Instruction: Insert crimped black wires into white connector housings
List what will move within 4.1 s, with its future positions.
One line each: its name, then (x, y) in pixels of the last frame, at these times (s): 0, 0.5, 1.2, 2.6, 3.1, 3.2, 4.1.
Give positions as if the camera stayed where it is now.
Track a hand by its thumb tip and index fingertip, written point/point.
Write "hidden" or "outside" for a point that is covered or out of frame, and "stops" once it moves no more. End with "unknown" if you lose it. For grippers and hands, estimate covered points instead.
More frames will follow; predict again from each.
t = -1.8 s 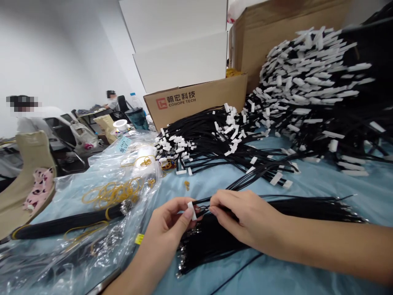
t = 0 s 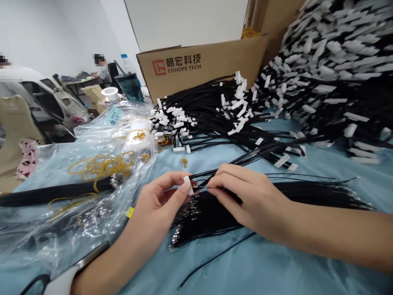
white connector housing with black wires: (189, 185) (191, 186) (193, 188) (198, 195) (194, 188) (187, 182) (191, 187)
left hand: (195, 182)/(196, 184) (196, 184)/(195, 186) (199, 185)/(201, 185) (204, 190)/(207, 187) (199, 183)/(200, 181) (195, 179)/(195, 178) (199, 183)/(198, 183)
right hand: (214, 186)/(210, 192) (214, 187)/(214, 195) (220, 197)/(214, 200) (222, 198)/(216, 204) (219, 195)/(211, 198) (219, 193)/(208, 192) (224, 199)/(210, 198)

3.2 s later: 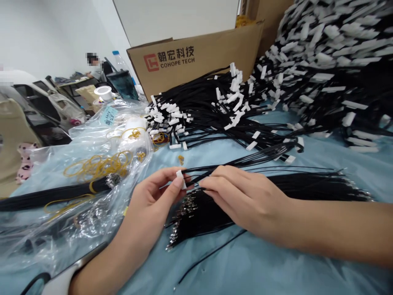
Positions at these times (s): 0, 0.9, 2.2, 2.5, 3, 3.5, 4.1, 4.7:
white connector housing with black wires: (182, 179) (185, 185) (189, 189) (193, 193) (177, 178) (178, 178) (187, 183) (189, 185)
left hand: (190, 176)/(190, 175) (193, 180)/(193, 180) (196, 186)/(198, 187) (200, 190)/(203, 186) (185, 176)/(187, 174) (185, 173)/(187, 171) (192, 179)/(194, 177) (193, 183)/(196, 177)
right hand: (214, 189)/(204, 189) (218, 195)/(205, 194) (217, 193)/(210, 200) (215, 200)/(201, 201) (219, 184)/(206, 187) (217, 190)/(221, 200) (217, 195)/(209, 191) (218, 196)/(210, 194)

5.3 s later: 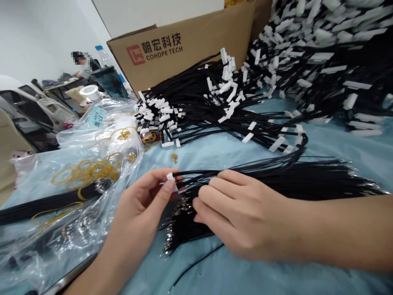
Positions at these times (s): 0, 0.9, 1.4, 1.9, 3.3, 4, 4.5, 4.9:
white connector housing with black wires: (172, 182) (182, 189) (182, 190) (180, 193) (178, 197) (183, 204) (169, 186) (170, 185)
left hand: (179, 179)/(180, 174) (188, 188)/(189, 181) (189, 189)/(191, 183) (188, 190)/(191, 184) (189, 190)/(191, 189) (192, 200)/(198, 195) (176, 180)/(179, 176) (177, 181)/(179, 179)
right hand: (203, 211)/(206, 213) (213, 194)/(198, 192) (214, 198)/(201, 202) (214, 211)/(205, 214) (214, 210)/(202, 211) (212, 219)/(198, 215) (200, 223)/(200, 220) (209, 204)/(198, 207)

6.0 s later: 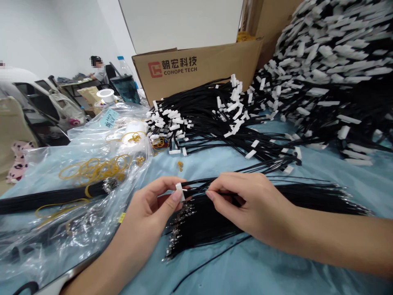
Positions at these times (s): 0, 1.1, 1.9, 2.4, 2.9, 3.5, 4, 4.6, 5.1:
white connector housing with black wires: (180, 192) (186, 197) (188, 202) stops
left hand: (189, 190)/(190, 187) (195, 194)/(194, 193) (195, 201)/(199, 196) (197, 200)/(201, 192) (194, 203)/(200, 194) (194, 203)/(200, 196) (195, 202)/(199, 194) (193, 199)/(197, 194) (197, 200)/(199, 194)
right hand: (214, 193)/(213, 202) (214, 193)/(220, 204) (212, 199)/(217, 210) (207, 195)/(213, 211) (207, 200)/(212, 211) (209, 203)/(217, 214) (207, 202)/(213, 214) (209, 197)/(212, 211) (209, 197)/(213, 209)

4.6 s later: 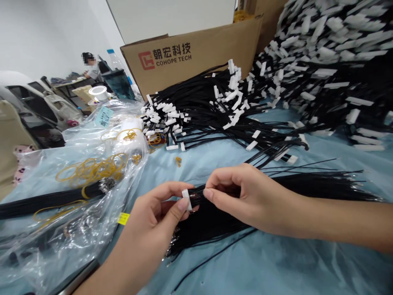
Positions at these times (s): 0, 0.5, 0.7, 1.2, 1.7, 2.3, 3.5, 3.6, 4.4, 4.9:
white connector housing with black wires: (187, 199) (187, 199) (187, 200) (190, 205) (193, 206) (180, 192) (181, 192) (182, 192) (184, 194) (184, 195)
left hand: (191, 196)/(195, 191) (195, 197)/(198, 191) (195, 196)/(198, 189) (197, 205)/(200, 197) (199, 205)/(203, 196) (189, 188)/(188, 184) (186, 187)/(186, 181) (186, 187)/(186, 180) (189, 189)/(190, 183) (188, 192)/(191, 184)
right hand: (207, 194)/(211, 207) (207, 193)/(212, 206) (207, 197)/(213, 209) (203, 199)/(214, 213) (204, 201)/(214, 215) (223, 182)/(222, 186) (222, 189)/(226, 200) (222, 188)/(226, 199) (220, 184)/(223, 193) (220, 186)/(224, 197)

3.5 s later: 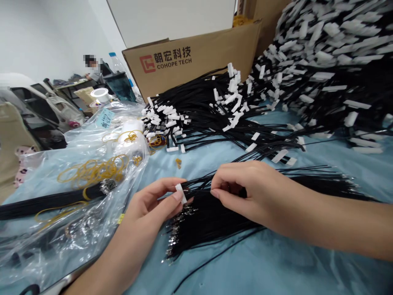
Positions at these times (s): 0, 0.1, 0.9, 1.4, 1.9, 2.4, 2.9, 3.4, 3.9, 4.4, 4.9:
white connector housing with black wires: (181, 193) (182, 194) (183, 196) (184, 197) (188, 201) (188, 200) (197, 201) (185, 211) (186, 209) (193, 212) (192, 204)
left hand: (186, 189)/(186, 183) (186, 188)/(186, 182) (188, 191)/(190, 185) (188, 194)/(191, 185) (195, 197)/(195, 190) (196, 198)/(197, 188) (192, 212)/(207, 198) (220, 267)/(230, 236) (214, 265)/(228, 237) (187, 202)/(193, 195) (195, 202)/(197, 204)
right hand: (221, 191)/(225, 201) (221, 190)/(225, 201) (219, 186)/(222, 195) (219, 188)/(223, 199) (213, 191)/(220, 199) (214, 192)/(222, 201) (213, 194)/(224, 204) unknown

